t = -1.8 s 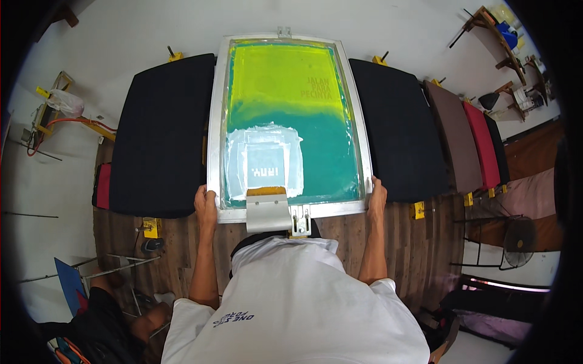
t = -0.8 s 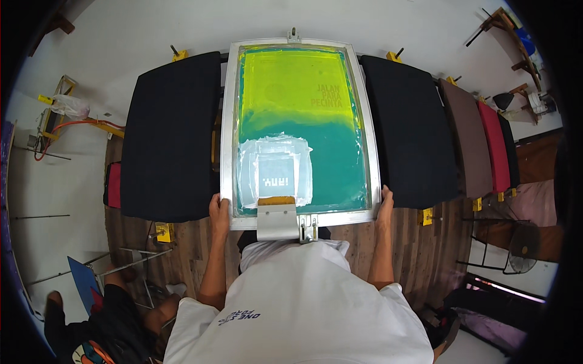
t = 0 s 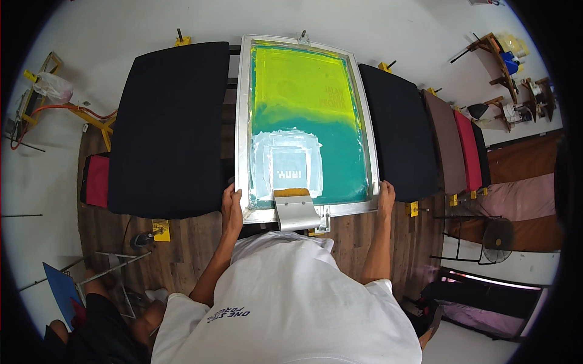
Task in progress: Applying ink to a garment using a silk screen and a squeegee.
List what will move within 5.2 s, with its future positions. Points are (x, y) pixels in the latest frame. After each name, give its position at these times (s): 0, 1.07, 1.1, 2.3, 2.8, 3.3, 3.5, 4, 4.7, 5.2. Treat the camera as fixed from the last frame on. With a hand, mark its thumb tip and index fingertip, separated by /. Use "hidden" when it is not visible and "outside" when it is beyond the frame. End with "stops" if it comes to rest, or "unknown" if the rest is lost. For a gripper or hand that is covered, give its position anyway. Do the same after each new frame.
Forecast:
metal-handled squeegee with amber blade: (296, 210) (287, 195) (286, 191) (297, 157) (297, 199) (284, 181) (275, 189) (289, 195) (285, 190) (289, 198)
left hand: (238, 190)/(234, 181) (277, 202)/(282, 195) (276, 196)/(280, 190) (288, 163)/(294, 156) (284, 202)/(295, 193) (263, 190)/(280, 170) (258, 201)/(274, 179) (277, 202)/(290, 183) (271, 193)/(284, 176) (276, 203)/(287, 186)
right hand: (382, 183)/(382, 180) (300, 201)/(296, 193) (298, 196)/(295, 188) (313, 164)/(305, 156) (313, 202)/(304, 192) (292, 186)/(287, 174) (288, 194)/(281, 180) (304, 206)/(295, 184) (300, 192)/(290, 179) (303, 201)/(293, 189)

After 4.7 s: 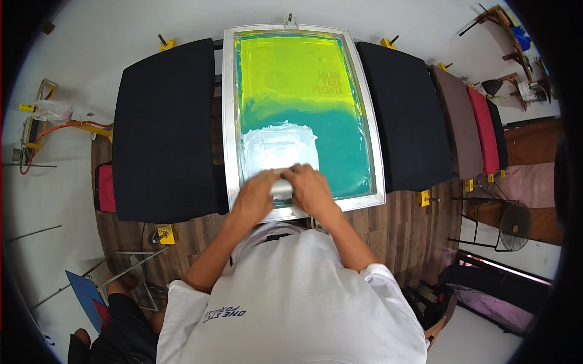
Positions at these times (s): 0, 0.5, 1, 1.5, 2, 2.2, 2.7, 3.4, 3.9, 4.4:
metal-handled squeegee with amber blade: (281, 187) (286, 193) (286, 183) (283, 166) (276, 174) (273, 174) (283, 168) (284, 174) (288, 167) (290, 183)
left hand: (264, 193)/(276, 174) (271, 202)/(281, 183) (269, 194)/(281, 176) (267, 174)/(280, 157) (262, 184)/(272, 164) (259, 187)/(269, 166) (267, 180)/(278, 159) (270, 185)/(279, 170) (272, 174)/(283, 161) (271, 189)/(282, 173)
right hand: (295, 189)/(283, 176) (299, 197)/(288, 185) (300, 195)/(289, 176) (298, 174)/(287, 157) (292, 180)/(279, 166) (286, 180)/(275, 169) (295, 171)/(286, 161) (301, 186)/(288, 168) (302, 175)/(292, 160) (304, 189)/(290, 172)

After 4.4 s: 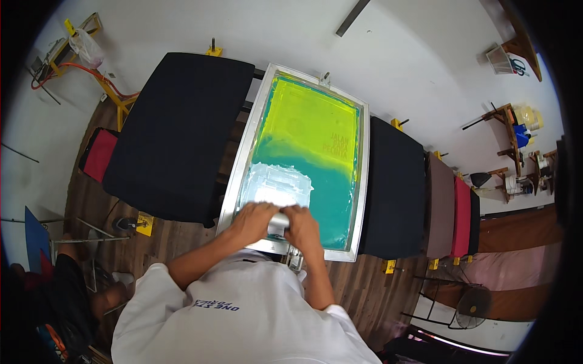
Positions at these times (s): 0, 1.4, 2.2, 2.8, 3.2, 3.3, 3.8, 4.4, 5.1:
metal-handled squeegee with amber blade: (279, 220) (273, 203) (263, 235) (269, 236) (275, 206) (272, 219) (276, 204) (276, 204) (272, 212)
left hand: (261, 220)/(276, 210) (255, 210)/(271, 197) (245, 242)/(260, 225) (251, 240)/(268, 225) (257, 212)/(274, 199) (253, 226)/(271, 212) (258, 208)/(274, 196) (260, 208)/(275, 197) (254, 217)/(270, 205)
right hand: (289, 229)/(282, 211) (282, 215)/(277, 200) (271, 243)/(268, 230) (277, 244)/(275, 229) (285, 217)/(281, 203) (281, 230)/(277, 215) (285, 215)/(281, 199) (286, 213)/(282, 200) (281, 224)/(278, 209)

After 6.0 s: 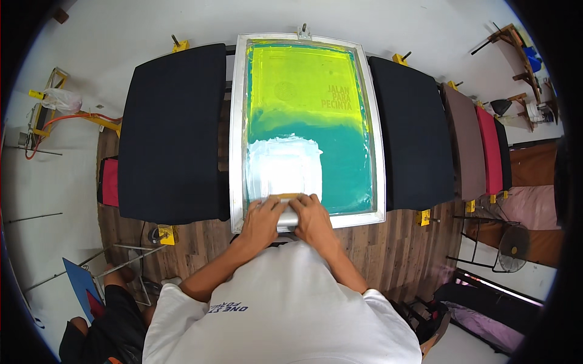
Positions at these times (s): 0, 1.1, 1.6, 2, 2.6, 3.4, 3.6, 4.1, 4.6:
metal-handled squeegee with amber blade: (287, 213) (293, 171) (295, 213) (289, 188) (289, 192) (294, 196) (290, 164) (292, 207) (288, 201)
left hand: (271, 220)/(285, 203) (276, 175)/(286, 163) (276, 218)/(287, 208) (277, 195)/(285, 182) (273, 202)/(283, 187) (276, 200)/(287, 189) (275, 171)/(286, 158) (275, 212)/(287, 199) (270, 211)/(284, 194)
right hand: (298, 219)/(292, 202) (304, 177)/(296, 162) (307, 219)/(297, 205) (305, 203)/(295, 181) (302, 207)/(294, 186) (304, 202)/(298, 188) (301, 171)/(296, 158) (302, 214)/(298, 198) (300, 213)/(293, 194)

